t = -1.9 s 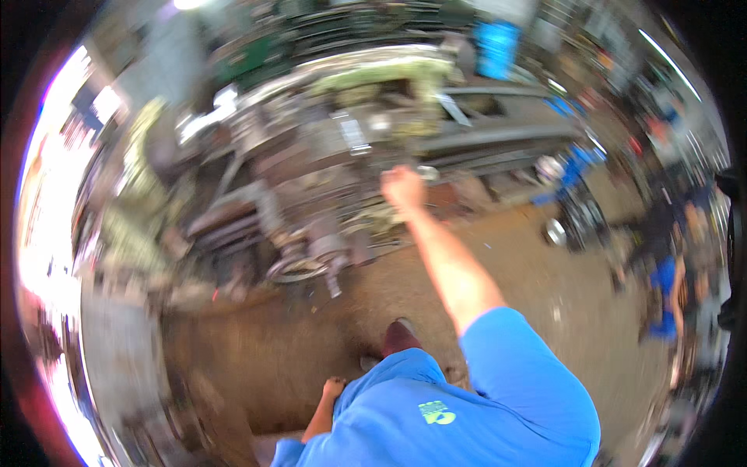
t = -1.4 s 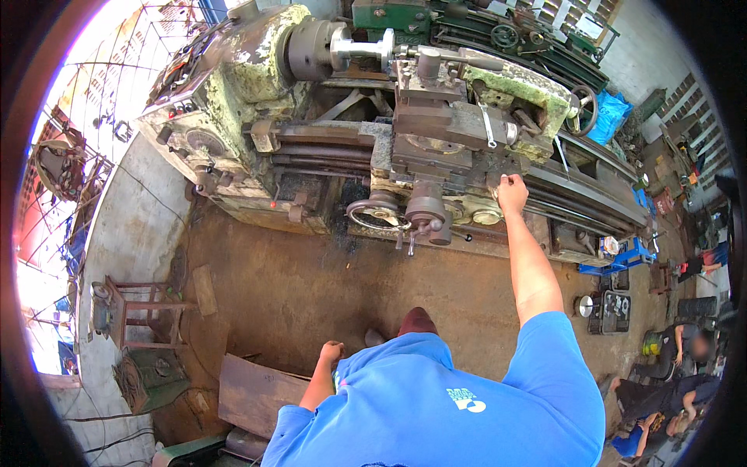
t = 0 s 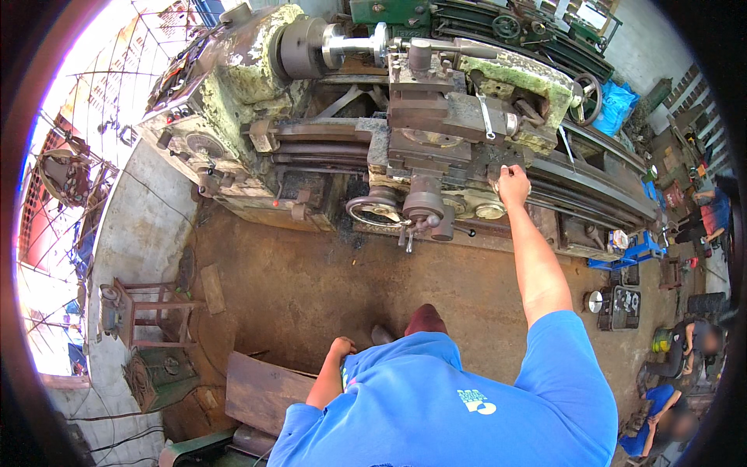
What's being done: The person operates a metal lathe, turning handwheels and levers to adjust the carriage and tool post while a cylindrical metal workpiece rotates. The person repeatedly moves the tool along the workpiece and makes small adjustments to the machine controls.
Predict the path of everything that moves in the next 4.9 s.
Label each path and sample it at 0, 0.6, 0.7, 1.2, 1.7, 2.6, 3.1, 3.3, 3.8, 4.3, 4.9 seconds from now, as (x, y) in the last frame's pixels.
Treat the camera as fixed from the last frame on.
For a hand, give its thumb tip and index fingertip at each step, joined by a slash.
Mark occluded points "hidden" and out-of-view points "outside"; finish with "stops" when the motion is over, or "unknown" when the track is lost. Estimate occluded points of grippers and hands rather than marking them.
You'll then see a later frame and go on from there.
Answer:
left hand: (351, 345)/(355, 343) (351, 342)/(354, 342) (351, 342)/(354, 342) (349, 344)/(348, 349) (371, 333)/(367, 337) (395, 311)/(389, 314) (370, 315)/(365, 319) (357, 330)/(353, 336) (345, 351)/(346, 353) (353, 310)/(354, 312) (355, 210)/(344, 217)
right hand: (504, 166)/(507, 172) (505, 166)/(508, 172) (505, 166)/(507, 171) (495, 169)/(496, 175) (482, 233)/(495, 216) (487, 381)/(484, 382) (480, 306)/(485, 304) (467, 312)/(471, 310) (469, 253)/(465, 255) (487, 239)/(472, 236) (520, 209)/(516, 212)

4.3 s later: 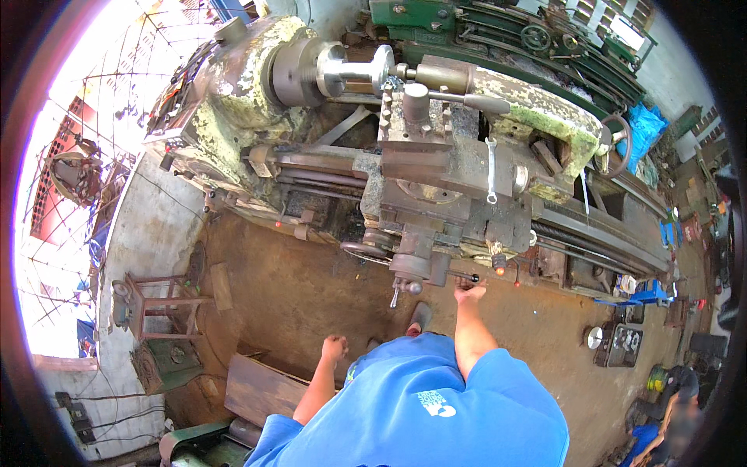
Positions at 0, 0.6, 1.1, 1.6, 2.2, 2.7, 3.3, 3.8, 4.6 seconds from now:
large spoked carriage handwheel: (366, 252) (378, 255) (377, 258) (376, 258) (377, 257) (371, 260) (349, 251) (355, 252) (376, 259)
left hand: (343, 337)/(344, 339) (353, 241)/(341, 246) (359, 244)/(349, 249) (359, 245)/(348, 250) (360, 242)/(349, 248) (359, 241)/(360, 244) (352, 232)/(351, 241) (355, 234)/(355, 241) (360, 240)/(361, 243)
right hand: (485, 279)/(471, 274) (519, 261)/(515, 264) (508, 244)/(506, 246) (509, 246)/(507, 248) (509, 246)/(507, 247) (504, 247)/(502, 247) (503, 242)/(503, 241) (505, 245)/(505, 244) (510, 252)/(508, 251)

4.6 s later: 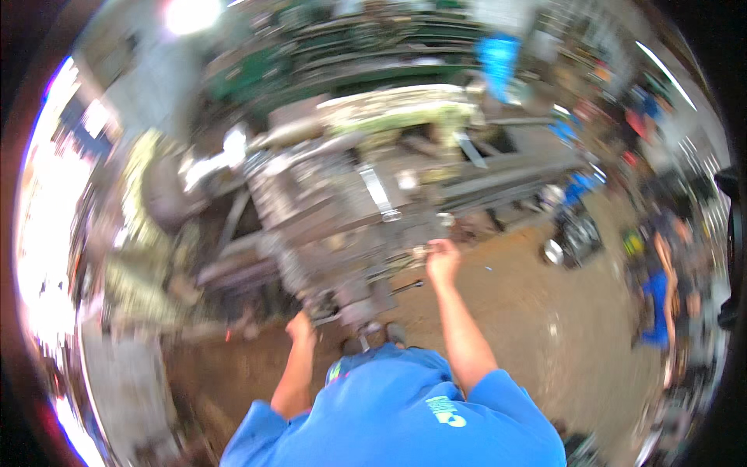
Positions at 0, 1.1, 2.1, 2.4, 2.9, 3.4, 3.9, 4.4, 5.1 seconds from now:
silver combination wrench: (377, 193) (377, 193) (385, 183) (347, 129) (284, 146) (278, 151) (288, 155) (315, 141) (301, 148)
cross-slide crank with round dial: (361, 315) (382, 323) (359, 320) stops
left hand: (304, 310)/(306, 312) (374, 326)/(370, 322) (304, 329)/(311, 329) (303, 318)/(311, 326) (305, 317)/(300, 329) stops
right hand: (434, 245)/(432, 245) (437, 254)/(443, 246) (415, 197)/(412, 201) (389, 132)/(386, 133) (313, 125)/(311, 126) (302, 131)/(304, 135) (310, 139)/(313, 142) (347, 130)/(348, 136) (329, 134)/(334, 140)

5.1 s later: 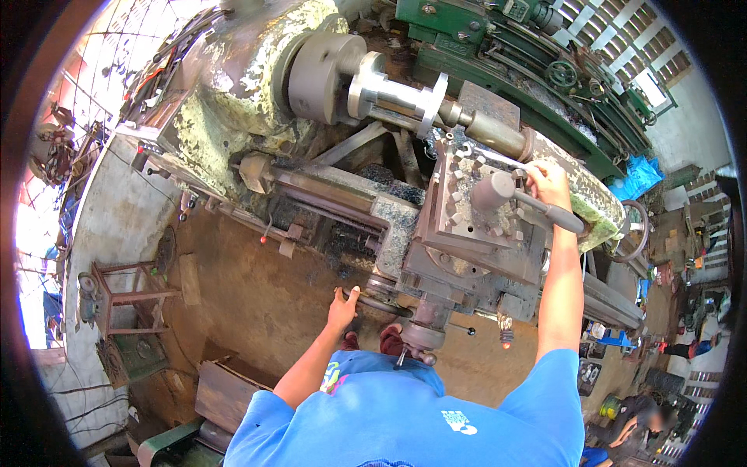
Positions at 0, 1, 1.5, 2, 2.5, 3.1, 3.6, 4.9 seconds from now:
silver combination wrench: (496, 156) (594, 219) (396, 235) (422, 162) (394, 204) (424, 167) (386, 215) (523, 252)
left hand: (357, 289)/(340, 290) (365, 285)/(345, 289) (362, 283)/(352, 291) (366, 283)/(351, 288) (365, 282)/(350, 289) (364, 285)/(346, 286) (362, 287)/(344, 286) (358, 305)/(334, 284)
right hand: (527, 167)/(525, 175) (596, 241)/(591, 236) (399, 275)/(389, 283) (407, 180)/(404, 177) (386, 224)/(379, 225) (410, 183)/(402, 183) (384, 219)/(376, 224) (511, 281)/(508, 280)

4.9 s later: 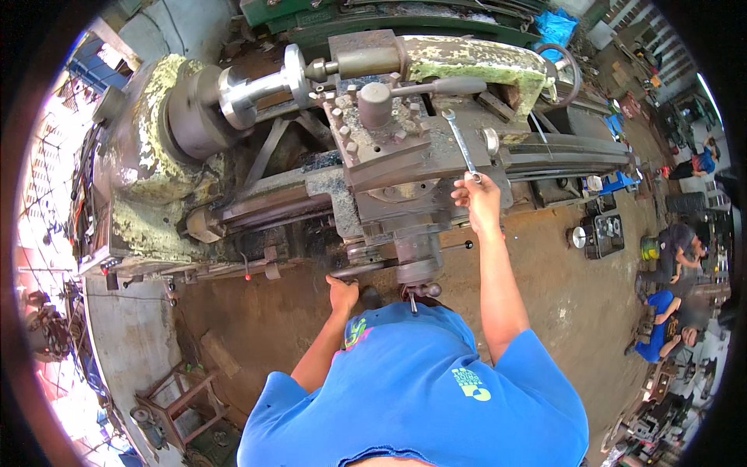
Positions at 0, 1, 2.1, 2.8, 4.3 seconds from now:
left hand: (354, 281)/(324, 276) (363, 275)/(360, 271) (340, 273)/(341, 277) stops
right hand: (467, 176)/(464, 177) (411, 282)/(428, 259) (410, 280)/(422, 255) (432, 278)/(417, 261) (468, 240)/(464, 249)

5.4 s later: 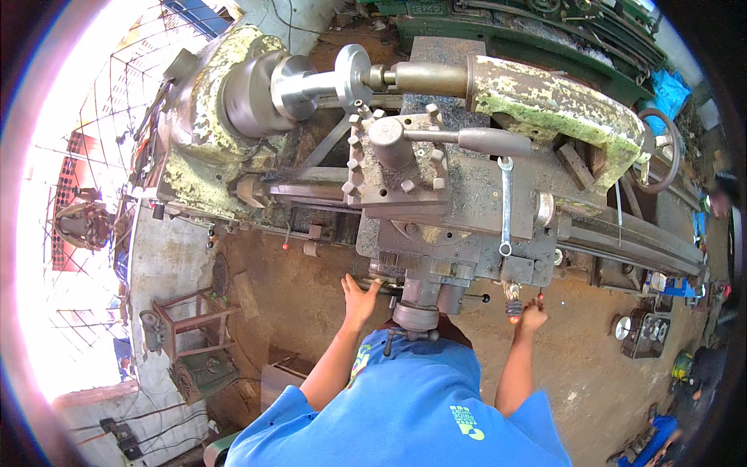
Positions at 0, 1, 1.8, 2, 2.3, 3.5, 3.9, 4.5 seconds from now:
left hand: (378, 282)/(344, 276) (377, 396)/(377, 396) (382, 371)/(380, 369) (379, 386)/(377, 386) (375, 395)/(374, 398) (392, 401)/(392, 405) (403, 406)/(400, 406) (400, 402)/(398, 401)
right hand: (533, 299)/(533, 299) (519, 273)/(525, 268) (520, 271)/(526, 262) (518, 271)/(524, 262) (518, 270)/(524, 261) (503, 273)/(509, 268) stops

